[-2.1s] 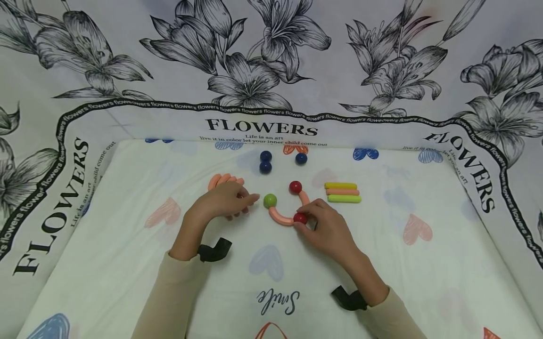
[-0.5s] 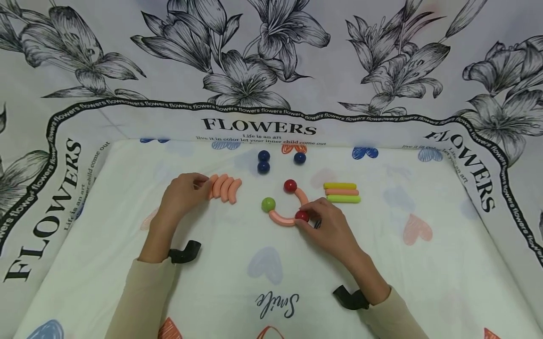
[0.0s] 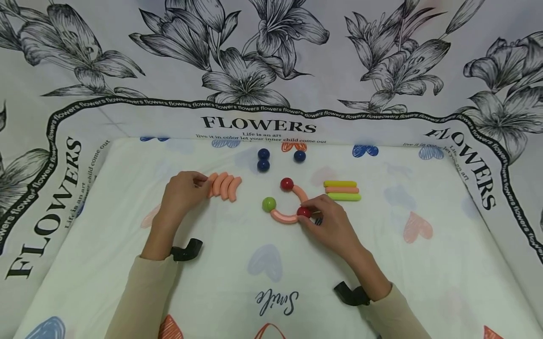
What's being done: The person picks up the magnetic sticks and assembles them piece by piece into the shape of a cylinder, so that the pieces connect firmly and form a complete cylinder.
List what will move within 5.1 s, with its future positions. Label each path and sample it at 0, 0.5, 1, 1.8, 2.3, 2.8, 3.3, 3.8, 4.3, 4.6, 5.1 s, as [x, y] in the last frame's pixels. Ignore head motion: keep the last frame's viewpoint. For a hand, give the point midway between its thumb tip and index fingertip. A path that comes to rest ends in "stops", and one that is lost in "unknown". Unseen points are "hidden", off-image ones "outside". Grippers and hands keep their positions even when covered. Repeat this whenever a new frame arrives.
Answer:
curved pink magnetic stick: [210, 182] [207, 181] [208, 178] [257, 178] [269, 183] [267, 183] [269, 190] [273, 189] stops
left hand: [201, 183] [199, 180] [203, 177] [255, 176] [266, 181] [265, 182] [266, 188] stops

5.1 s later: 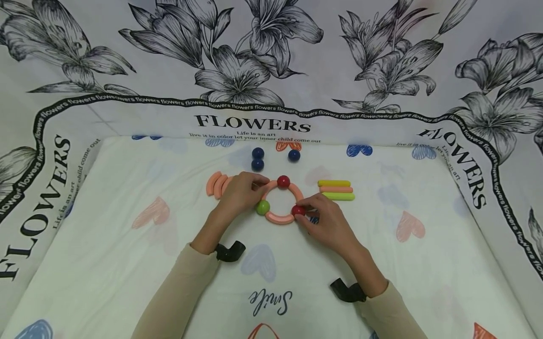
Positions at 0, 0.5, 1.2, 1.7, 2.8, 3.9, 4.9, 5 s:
straight lime green magnetic stick: [338, 196] [338, 196] [338, 196] [338, 196] [334, 195] [323, 196] [285, 185] [280, 187]
left hand: [264, 186] [265, 185] [261, 203] stops
right hand: [289, 213] [289, 212] [291, 212] [290, 212] [319, 197] [317, 197] [278, 185] [273, 188]

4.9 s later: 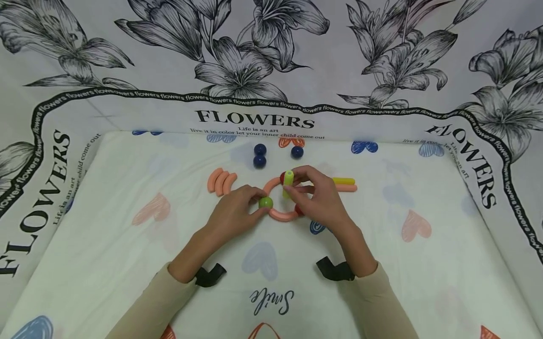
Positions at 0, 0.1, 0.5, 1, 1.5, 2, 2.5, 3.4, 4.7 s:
straight lime green magnetic stick: [288, 184] [282, 186] [269, 189] [268, 192] stops
straight pink magnetic stick: [344, 187] [344, 187] [344, 187] [344, 187] [344, 187] [344, 187] [344, 187] [333, 188] [335, 189]
right hand: [280, 183] [275, 187] [262, 191] [259, 193] [259, 193] [260, 194] [273, 191] [322, 186] [330, 189]

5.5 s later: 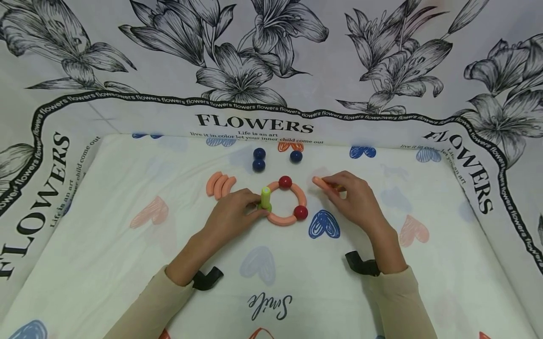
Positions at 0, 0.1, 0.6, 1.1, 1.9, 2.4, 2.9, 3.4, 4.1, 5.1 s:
straight pink magnetic stick: [325, 186] [323, 186] [303, 178] [293, 165] [288, 168] stops
right hand: [317, 187] [314, 186] [294, 177] [286, 164] [281, 167] [280, 169] [277, 171] [280, 171] [280, 174] [322, 187]

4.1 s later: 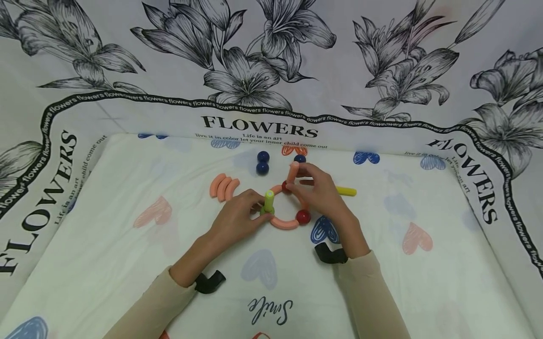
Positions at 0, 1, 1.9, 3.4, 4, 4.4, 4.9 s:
straight yellow magnetic stick: [344, 191] [335, 190] [325, 185] [309, 203] stops
right hand: [284, 178] [325, 191] [317, 185] [301, 208] [299, 214] [297, 218] [296, 219]

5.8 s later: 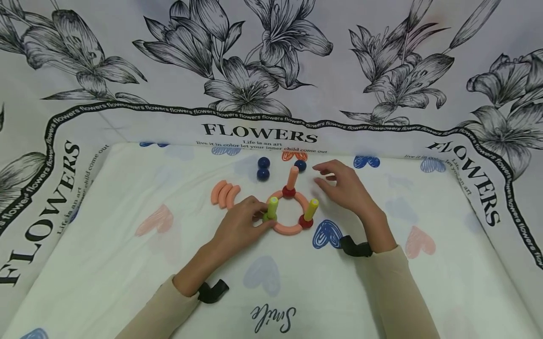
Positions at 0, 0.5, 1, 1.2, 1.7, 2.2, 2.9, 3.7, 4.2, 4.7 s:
dark blue magnetic ball: [300, 166] [300, 166] [301, 166] [302, 166] [304, 171] [308, 166] [314, 149] [296, 165] stops
right hand: [310, 175] [300, 165] [296, 165] [297, 167] [294, 174] [298, 167] [307, 151] [287, 168] stops

